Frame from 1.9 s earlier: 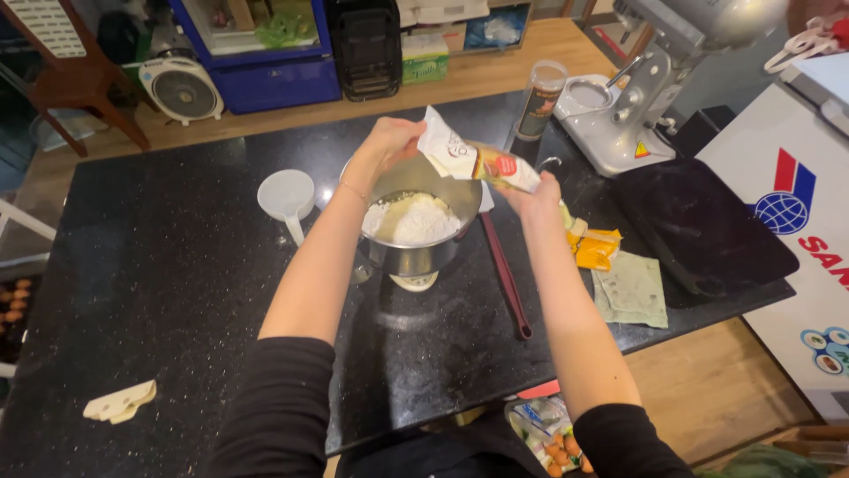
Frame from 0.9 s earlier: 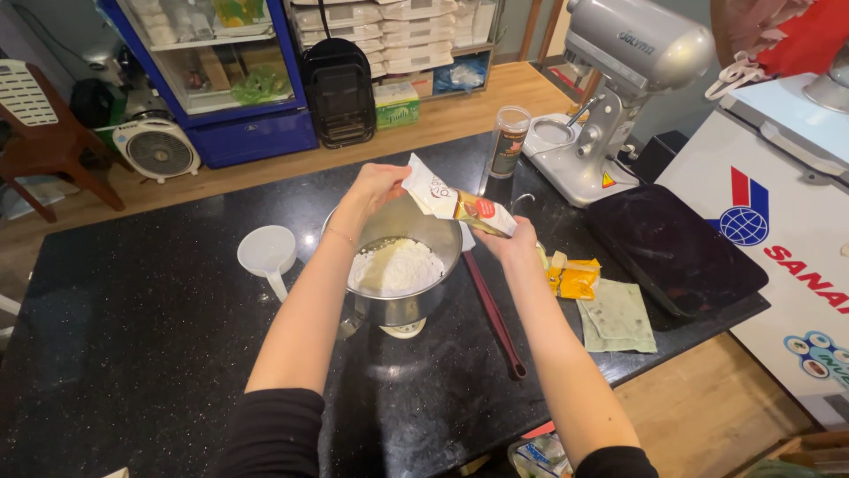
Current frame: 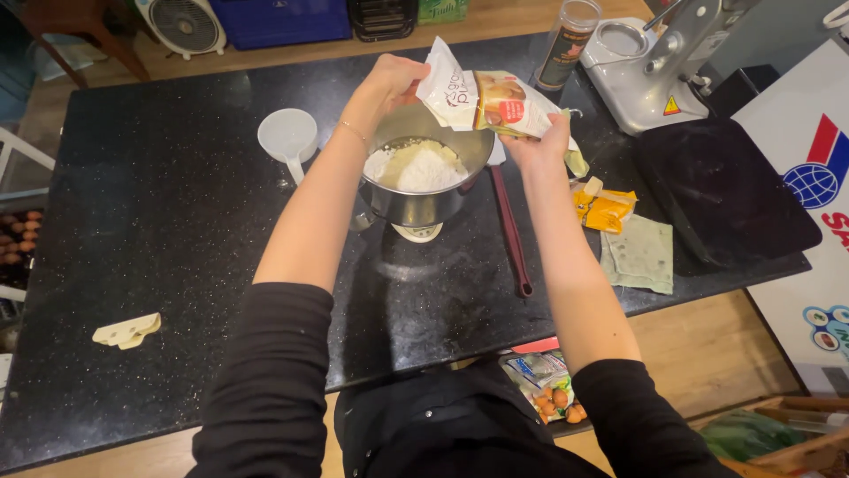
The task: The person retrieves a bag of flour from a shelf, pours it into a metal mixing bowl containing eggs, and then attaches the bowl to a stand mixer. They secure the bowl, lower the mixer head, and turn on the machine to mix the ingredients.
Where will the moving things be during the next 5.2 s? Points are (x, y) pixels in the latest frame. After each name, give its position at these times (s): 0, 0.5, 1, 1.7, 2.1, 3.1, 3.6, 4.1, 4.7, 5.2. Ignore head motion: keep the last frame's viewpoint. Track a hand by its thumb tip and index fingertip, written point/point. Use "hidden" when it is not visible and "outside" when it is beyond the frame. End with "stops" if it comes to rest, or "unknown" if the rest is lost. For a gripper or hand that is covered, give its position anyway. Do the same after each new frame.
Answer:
white and green flour bag: (496, 104) (492, 100) (490, 102) (493, 106) (496, 100) (494, 51) (501, 91) (495, 95) stops
left hand: (430, 70)/(429, 73) (428, 67)/(427, 68) (432, 61)/(430, 68) (443, 56)/(442, 70) (438, 58)/(439, 70) (413, 73)/(407, 80) (415, 67)/(417, 65) (421, 61)/(423, 65) (418, 60)/(421, 60) (414, 64)/(420, 64)
right hand: (546, 108)/(529, 95) (542, 107)/(525, 96) (539, 112)/(524, 95) (541, 126)/(521, 110) (543, 117)/(533, 100) (504, 75)/(524, 47) (542, 95)/(538, 75) (542, 99)/(534, 84) (536, 99)/(527, 82) (532, 98)/(526, 79)

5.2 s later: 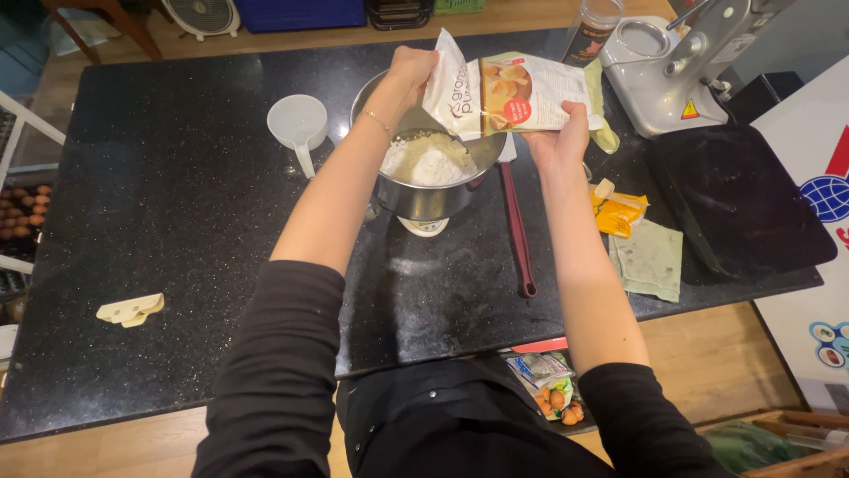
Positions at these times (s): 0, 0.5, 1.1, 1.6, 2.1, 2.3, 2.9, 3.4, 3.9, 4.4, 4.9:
white and green flour bag: (512, 93) (516, 66) (524, 67) (514, 102) (521, 94) (521, 93) (522, 89) (520, 87) (519, 88) (520, 85) (527, 73)
left hand: (436, 61)/(441, 61) (426, 79)/(424, 81) (431, 68)/(435, 71) (451, 60)/(445, 67) (454, 54)/(449, 61) (453, 53)/(449, 61) (450, 52)/(447, 57) (448, 53)/(445, 57) (446, 55)/(443, 59) (442, 57)/(440, 62) (441, 63)/(440, 66)
right hand: (557, 102)/(550, 81) (535, 94)/(533, 72) (549, 88)/(554, 61) (562, 115)/(555, 95) (563, 111)/(558, 95) (563, 111)/(557, 93) (562, 105)/(561, 85) (562, 103)/(560, 80) (559, 103)/(559, 82) (558, 101)/(557, 75) (555, 94)/(557, 69)

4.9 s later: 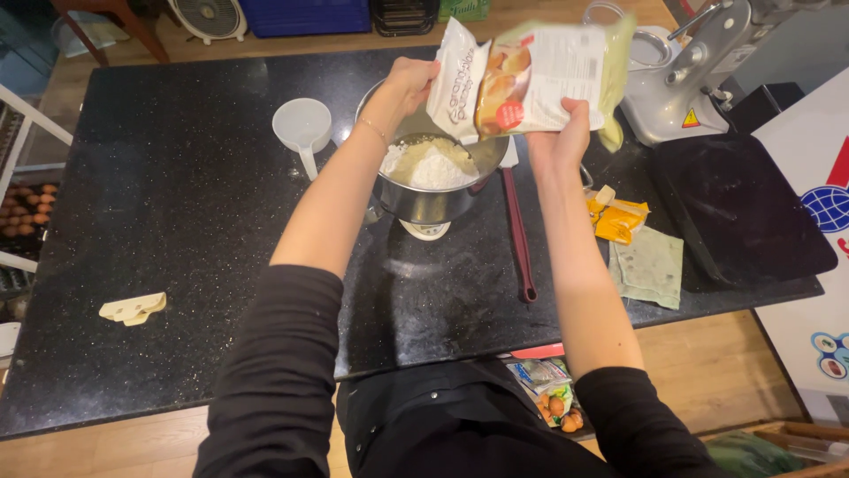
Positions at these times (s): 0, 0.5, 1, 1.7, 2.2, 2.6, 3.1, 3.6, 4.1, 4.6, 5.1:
white and green flour bag: (531, 80) (520, 55) (518, 74) (519, 90) (516, 87) (506, 84) (495, 106) (487, 104) (497, 97) (514, 103) (509, 98)
left hand: (445, 69)/(445, 72) (427, 81)/(439, 78) (381, 52)/(392, 66) (391, 161)/(406, 172) (372, 148)/(396, 162) (311, 145)/(332, 155) (411, 74)/(436, 81) (394, 71)/(413, 66) (398, 60)/(412, 57) (428, 79)/(438, 89) (418, 77)/(428, 79)
right hand: (559, 101)/(560, 76) (528, 84)/(551, 47) (556, 97)/(563, 69) (563, 115)/(556, 101) (559, 116)/(552, 100) (558, 105)/(548, 85) (547, 120)/(539, 89) (542, 132)/(535, 101) (551, 127)/(545, 97) (557, 133)/(560, 110) (551, 126)/(551, 107)

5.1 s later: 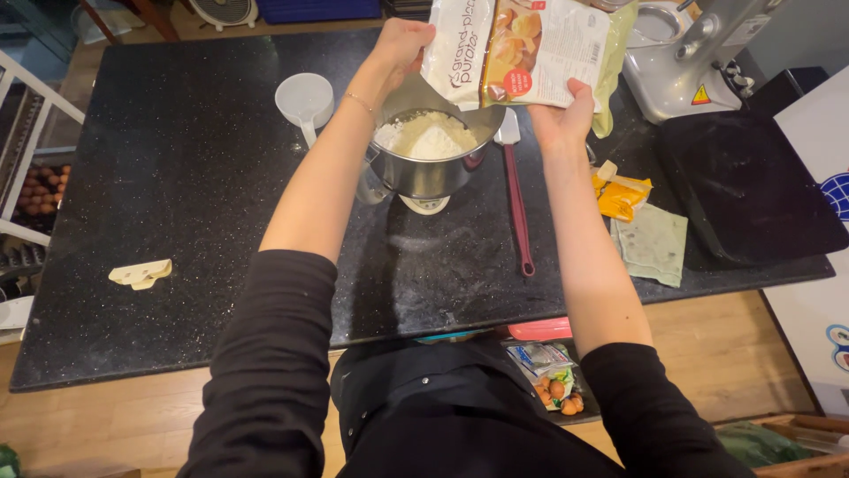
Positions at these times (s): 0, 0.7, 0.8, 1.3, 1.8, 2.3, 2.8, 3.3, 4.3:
white and green flour bag: (525, 50) (528, 98) (541, 113) (590, 180) (622, 241) (627, 214) (644, 229) (654, 221) (704, 192)
white plastic measuring cup: (304, 101) (304, 101) (304, 101) (304, 101) (304, 101) (304, 101) (304, 101) (328, 115) (321, 75)
left hand: (435, 31)/(445, 34) (474, 36)/(467, 51) (491, 46)/(487, 54) (604, 85)/(594, 100) (680, 178)/(669, 187) (655, 134)/(646, 156) (314, 187)/(314, 184) (343, 153)/(328, 156) (572, 256)/(564, 241)
right hand: (567, 76)/(568, 60) (587, 124)/(561, 112) (582, 152)/(558, 135) (612, 227)/(607, 207) (657, 297)/(608, 295) (629, 253)/(639, 265) (655, 259)/(653, 271) (619, 242)/(629, 238) (741, 254)/(726, 257)

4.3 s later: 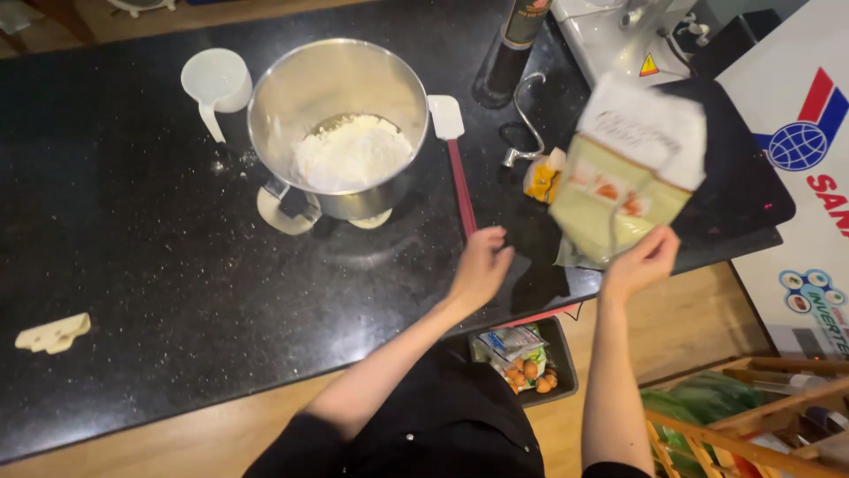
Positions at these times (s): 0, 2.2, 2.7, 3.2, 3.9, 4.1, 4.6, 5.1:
white and green flour bag: (626, 170) (654, 179) stops
steel mixing bowl: (340, 127) (340, 127) (340, 127) (340, 127) (361, 117) (359, 119) (354, 119) (319, 118)
folded pale green cloth: (576, 254) (245, 155) (255, 194) (420, 269) (517, 232) stops
left hand: (502, 248)/(495, 232) (292, 159)/(273, 128) (294, 208)/(312, 183) (459, 287)/(459, 247) (341, 198)/(336, 187) (342, 196)/(339, 185) (340, 193)/(340, 183) (337, 258)/(335, 238)
right hand: (663, 233)/(650, 236) (597, 295)/(596, 281) (485, 264)/(478, 254) (464, 250)/(459, 243) (439, 143)/(413, 144) (437, 151)/(411, 152) (440, 144)/(411, 146) (459, 215)/(452, 218)

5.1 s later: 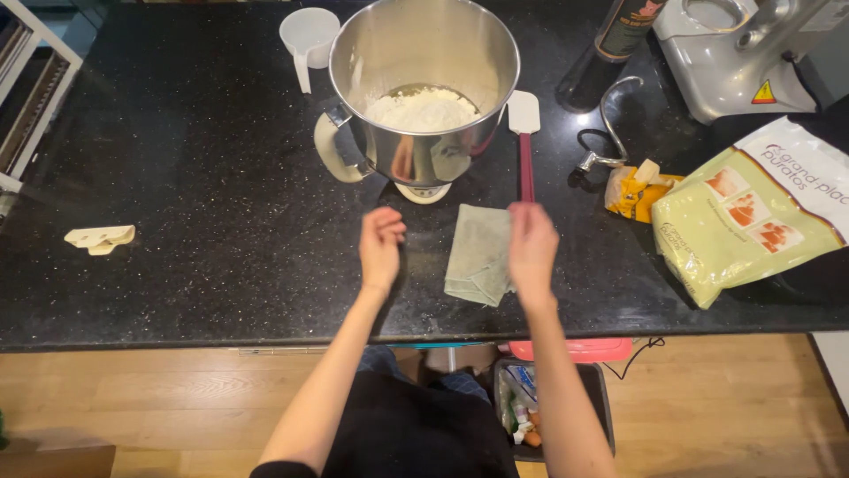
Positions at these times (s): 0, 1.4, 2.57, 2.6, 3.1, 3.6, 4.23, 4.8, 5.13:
white and green flour bag: (749, 210) (749, 210) (731, 200) (731, 201) (749, 192) (749, 192) hidden hidden hidden
steel mixing bowl: (423, 84) (423, 84) (423, 84) (423, 84) (407, 80) (390, 96) outside outside outside
left hand: (385, 232)/(388, 212) (357, 193)/(345, 182) (450, 218)/(458, 201) (445, 214)/(454, 199) (338, 142)/(336, 126) (288, 128)/(301, 90) outside outside outside
right hand: (521, 206)/(511, 210) (559, 164)/(542, 170) (731, 261)/(724, 278) (731, 262)/(718, 277) (771, 288)/(766, 279) (554, 167)/(538, 167) (75, 161)/(77, 170) outside outside

